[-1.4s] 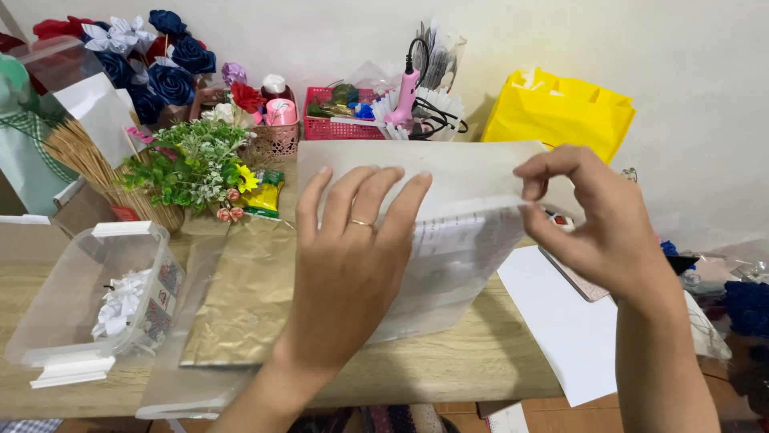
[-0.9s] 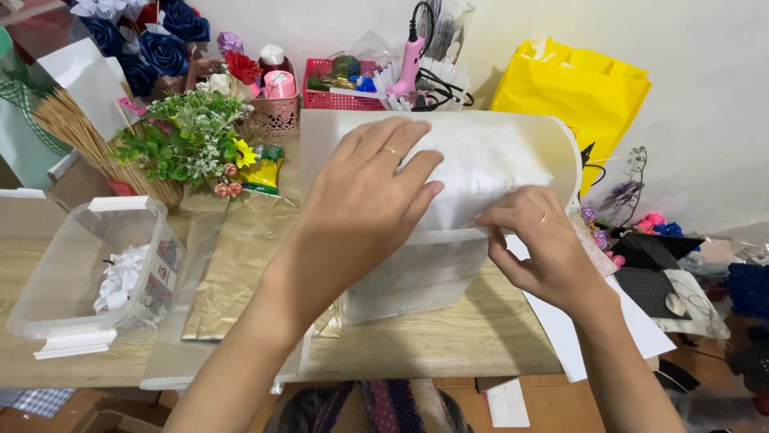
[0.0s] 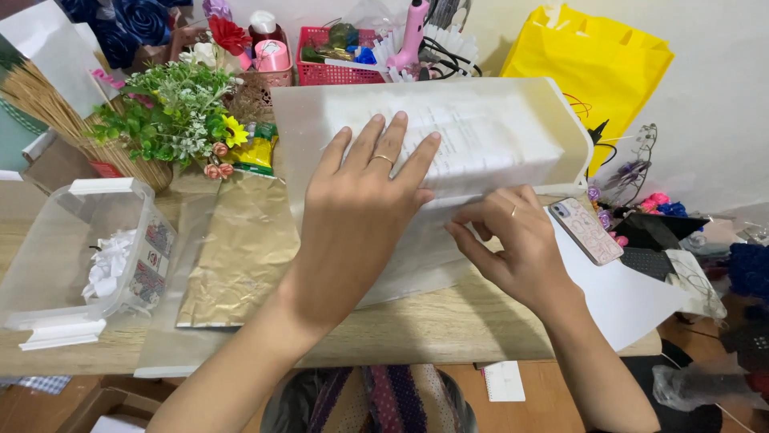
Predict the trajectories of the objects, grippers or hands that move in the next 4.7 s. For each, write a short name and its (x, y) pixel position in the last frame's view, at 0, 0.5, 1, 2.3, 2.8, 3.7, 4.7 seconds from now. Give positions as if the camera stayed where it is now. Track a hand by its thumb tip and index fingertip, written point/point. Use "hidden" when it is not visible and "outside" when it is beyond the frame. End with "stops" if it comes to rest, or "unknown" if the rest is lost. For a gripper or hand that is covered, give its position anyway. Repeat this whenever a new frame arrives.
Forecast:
box covered in printed paper: (442, 198) (442, 198) (442, 198) (442, 198) (427, 200) (431, 256) (404, 269)
translucent wrapping sheet: (445, 166) (442, 163) (444, 155) (437, 167) (433, 170) (427, 262) (405, 296)
left hand: (421, 195)/(432, 138) (422, 183)/(431, 137) (424, 187)/(432, 134) (392, 171)/(314, 62) (304, 92)/(322, 123) (356, 358)/(340, 351) (303, 291)/(316, 291)
right hand: (453, 224)/(459, 225) (443, 201)/(451, 207) (427, 196)/(449, 202) (584, 123)/(559, 102) (576, 71)/(531, 78) (516, 302)/(527, 275) (491, 255)/(482, 261)

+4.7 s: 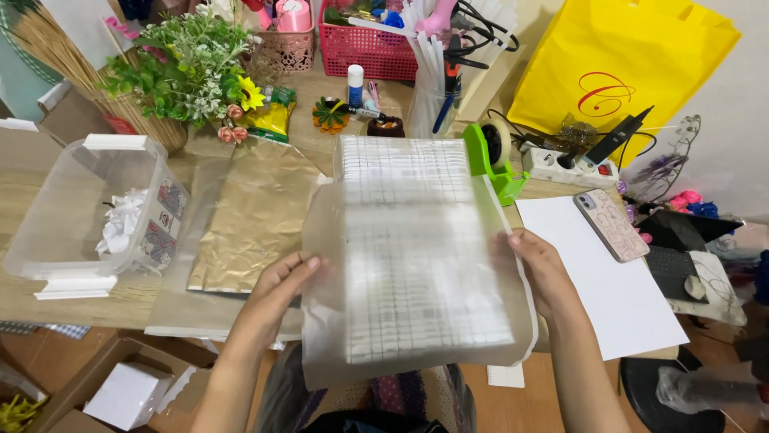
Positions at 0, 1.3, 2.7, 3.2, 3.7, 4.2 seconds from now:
box covered in printed paper: (418, 247) (411, 233) (411, 233) (411, 233) (411, 233) (409, 227)
translucent wrapping sheet: (417, 274) (413, 255) stops
left hand: (314, 260)/(327, 262) (340, 169)/(352, 165) (330, 178)/(334, 189) (329, 180)/(336, 190) (339, 183)/(330, 179) (329, 182)/(364, 167)
right hand: (510, 240)/(499, 245) (480, 174)/(485, 182) (479, 178)/(479, 186) (480, 181)/(475, 183) (471, 176)/(466, 181) (470, 178)/(466, 181)

